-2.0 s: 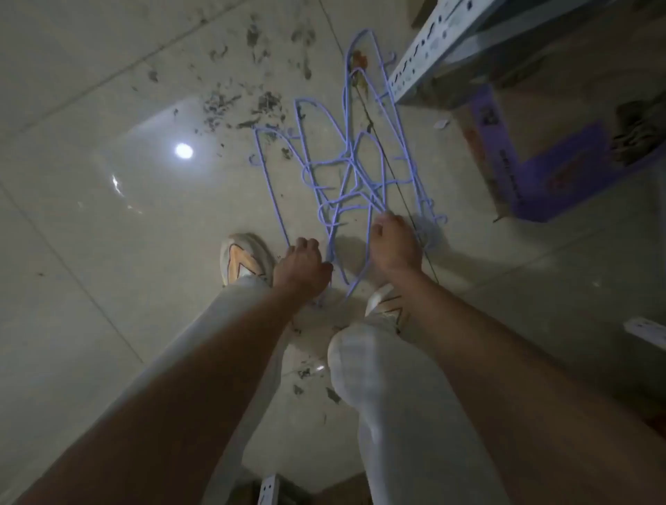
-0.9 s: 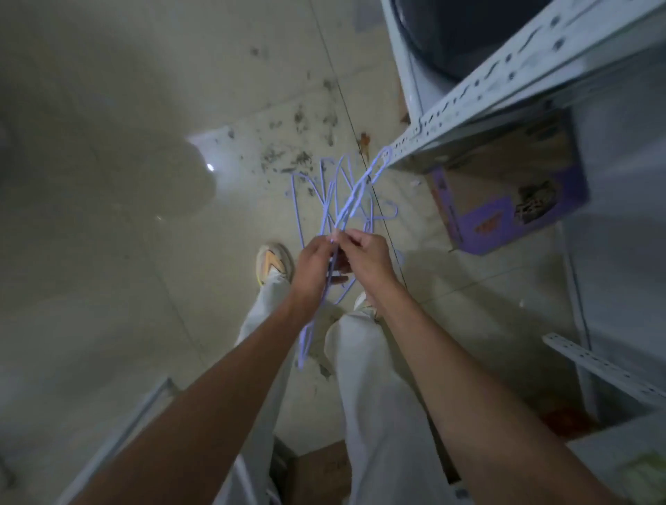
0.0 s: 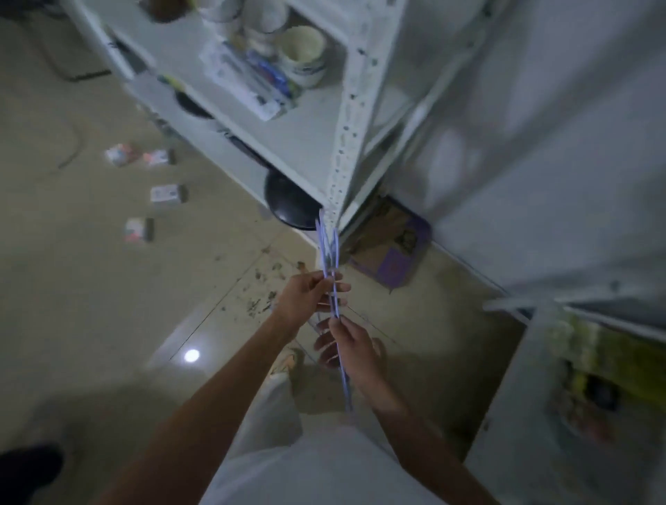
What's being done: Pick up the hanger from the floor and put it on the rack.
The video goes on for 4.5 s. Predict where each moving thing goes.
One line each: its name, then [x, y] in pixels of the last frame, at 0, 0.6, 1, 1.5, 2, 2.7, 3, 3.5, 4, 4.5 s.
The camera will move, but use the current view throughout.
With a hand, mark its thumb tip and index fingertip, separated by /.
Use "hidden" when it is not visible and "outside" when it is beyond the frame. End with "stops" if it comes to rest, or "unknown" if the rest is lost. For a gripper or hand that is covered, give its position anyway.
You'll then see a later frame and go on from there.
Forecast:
light purple clothes hanger: [331, 302] [442, 409] outside outside outside outside outside outside hidden hidden
light purple clothes hanger: [339, 312] [494, 478] outside outside outside outside outside outside hidden hidden
left hand: [330, 278]/[339, 281] [469, 389]/[471, 407] outside outside outside outside outside outside outside/[563, 489] [256, 407]/[252, 382]
right hand: [331, 318]/[318, 331] outside outside outside outside outside outside outside outside [348, 407]/[355, 389]

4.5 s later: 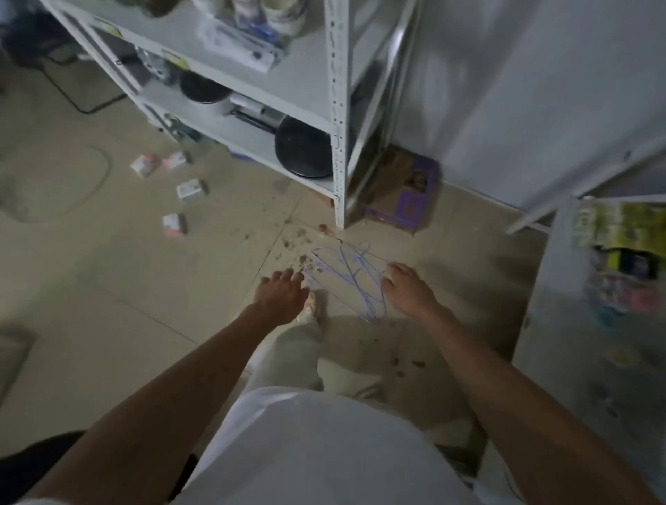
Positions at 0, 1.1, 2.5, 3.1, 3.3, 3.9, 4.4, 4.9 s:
light purple clothes hanger: [349, 273] [348, 264] [352, 254] [364, 265] [400, 290] [622, 403] outside outside
light purple clothes hanger: [362, 279] [362, 276] [357, 260] [393, 301] [429, 334] outside outside outside
left hand: [308, 287]/[301, 276] [347, 281]/[346, 285] [380, 258]/[383, 254] [403, 257]/[400, 269] [442, 291]/[435, 302] outside/[656, 411] outside outside
right hand: [386, 277]/[390, 269] [377, 283]/[383, 283] [362, 250]/[364, 250] [381, 329]/[357, 323] [415, 373]/[384, 367] outside outside outside

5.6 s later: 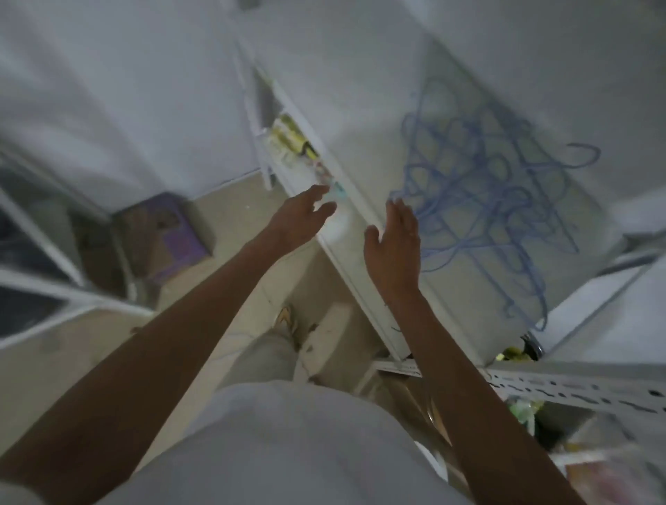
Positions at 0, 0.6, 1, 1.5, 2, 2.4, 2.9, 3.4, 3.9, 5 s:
light purple clothes hanger: [212, 349] [212, 349] [212, 349] [212, 349] [213, 356] [205, 346] [178, 337] [308, 272] [453, 253] [483, 212]
left hand: [335, 205]/[329, 192] [74, 380]/[67, 367] [37, 384]/[41, 377] [154, 368]/[152, 371] [161, 374]/[163, 380] [151, 362]/[152, 363] [98, 296]/[96, 303] [251, 214]/[270, 241] [414, 258]/[419, 265] [490, 177]/[491, 167]
right hand: [376, 228]/[395, 201] [150, 327]/[151, 295] [132, 342]/[140, 319] [189, 350]/[197, 342] [220, 340]/[222, 338] [199, 328]/[210, 330] [187, 311]/[185, 325] [335, 280]/[308, 291] [488, 276]/[487, 266] [512, 216]/[513, 221]

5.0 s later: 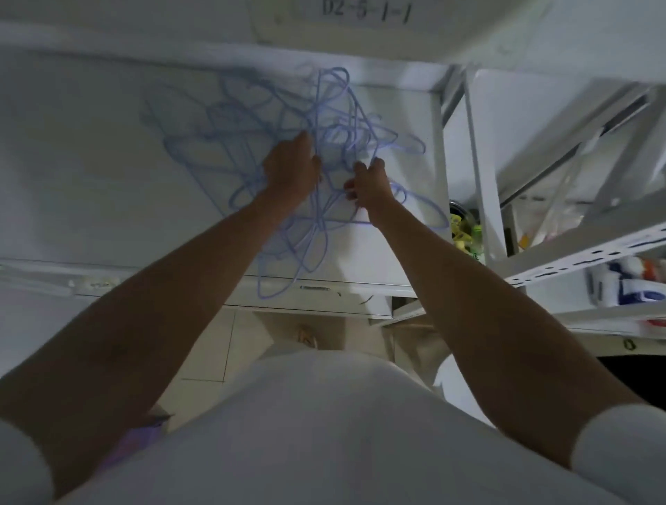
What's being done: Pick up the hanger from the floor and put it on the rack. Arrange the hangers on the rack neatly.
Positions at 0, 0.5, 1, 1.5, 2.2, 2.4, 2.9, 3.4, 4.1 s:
light purple clothes hanger: [229, 177] [229, 177] [229, 177] [229, 177] [229, 177] [229, 177] [184, 167] [131, 155] [135, 179]
light purple clothes hanger: [335, 177] [299, 179] [299, 179] [299, 179] [299, 179] [299, 179] [255, 196] [221, 197] [246, 218]
left hand: [313, 156]/[304, 145] [324, 261]/[308, 231] [232, 398]/[215, 354] [163, 464]/[165, 405] [177, 267]/[187, 249] [195, 210]/[203, 211] [197, 173]/[194, 180] [98, 156]/[101, 164] [102, 189]/[114, 197]
right hand: [359, 166]/[363, 168] [369, 234]/[375, 211] [333, 343]/[340, 305] [288, 430]/[302, 382] [262, 211]/[276, 185] [269, 188]/[291, 165] [226, 162]/[219, 165] [183, 173]/[168, 178] [227, 186]/[227, 188]

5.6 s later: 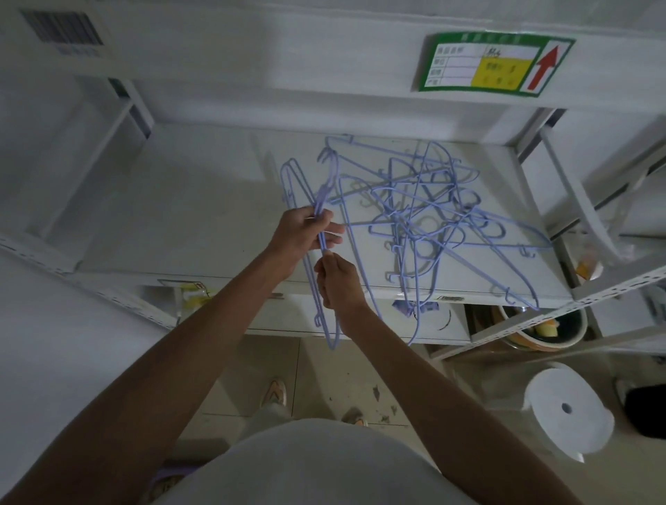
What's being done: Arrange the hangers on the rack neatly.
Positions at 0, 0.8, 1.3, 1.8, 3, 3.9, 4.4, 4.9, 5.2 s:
light purple clothes hanger: [310, 245] [333, 252] [352, 255] [349, 263] [329, 255] [316, 262] [265, 275] [266, 272] [281, 281]
light purple clothes hanger: hidden [393, 266] [393, 266] [388, 248] [429, 251] [333, 231] [352, 220] [369, 229] [376, 234]
light purple clothes hanger: [321, 250] [337, 252] [356, 255] [353, 263] [334, 255] [323, 262] [268, 276] [269, 273] [284, 282]
left hand: [329, 217]/[333, 222] [344, 225]/[350, 234] [369, 240]/[375, 247] [357, 233]/[366, 242] [332, 230]/[339, 237] [305, 221]/[314, 227] [252, 229]/[265, 234] [252, 220]/[268, 224] [260, 221]/[278, 220]
right hand: [328, 258]/[318, 272] [457, 266]/[451, 257] [413, 259]/[420, 260] [421, 234]/[411, 236] [452, 223]/[437, 221] [361, 231]/[347, 228] [375, 200]/[361, 192] [384, 210]/[370, 206] [396, 215]/[380, 208]

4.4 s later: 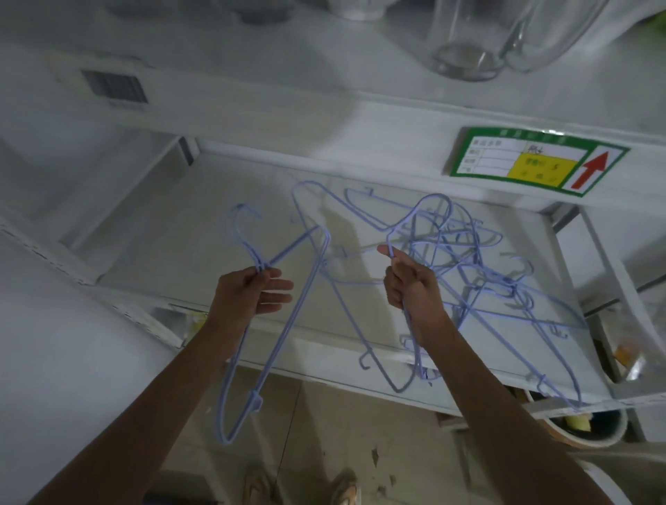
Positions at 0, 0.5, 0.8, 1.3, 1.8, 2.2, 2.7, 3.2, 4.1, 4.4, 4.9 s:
light purple clothes hanger: [273, 318] [271, 315] [284, 327] [289, 333] [298, 333] [300, 336] [294, 333] [283, 300] [344, 363] [383, 352] [431, 379]
light purple clothes hanger: [369, 276] [386, 288] [393, 295] [401, 310] [406, 325] [415, 325] [430, 305] [457, 308] [361, 365] [391, 358] [437, 381]
light purple clothes hanger: [276, 320] [274, 317] [287, 329] [292, 335] [301, 335] [303, 338] [297, 336] [287, 302] [349, 364] [387, 353] [434, 380]
left hand: [267, 272]/[279, 278] [268, 263]/[283, 269] [276, 266]/[293, 267] [286, 270]/[307, 268] [299, 281]/[319, 285] [281, 299]/[298, 315] [299, 286]/[313, 301] [294, 241]/[312, 257] [376, 301]/[387, 317] [403, 317]/[416, 323] [456, 339]/[470, 350]
right hand: [396, 259]/[382, 248] [404, 270]/[390, 264] [416, 277]/[400, 268] [424, 292]/[409, 283] [425, 311]/[409, 296] [435, 316]/[417, 302] [451, 306]/[435, 302] [470, 270]/[489, 291] [388, 296]/[381, 319] [410, 317]/[384, 322] [530, 325]/[511, 325]

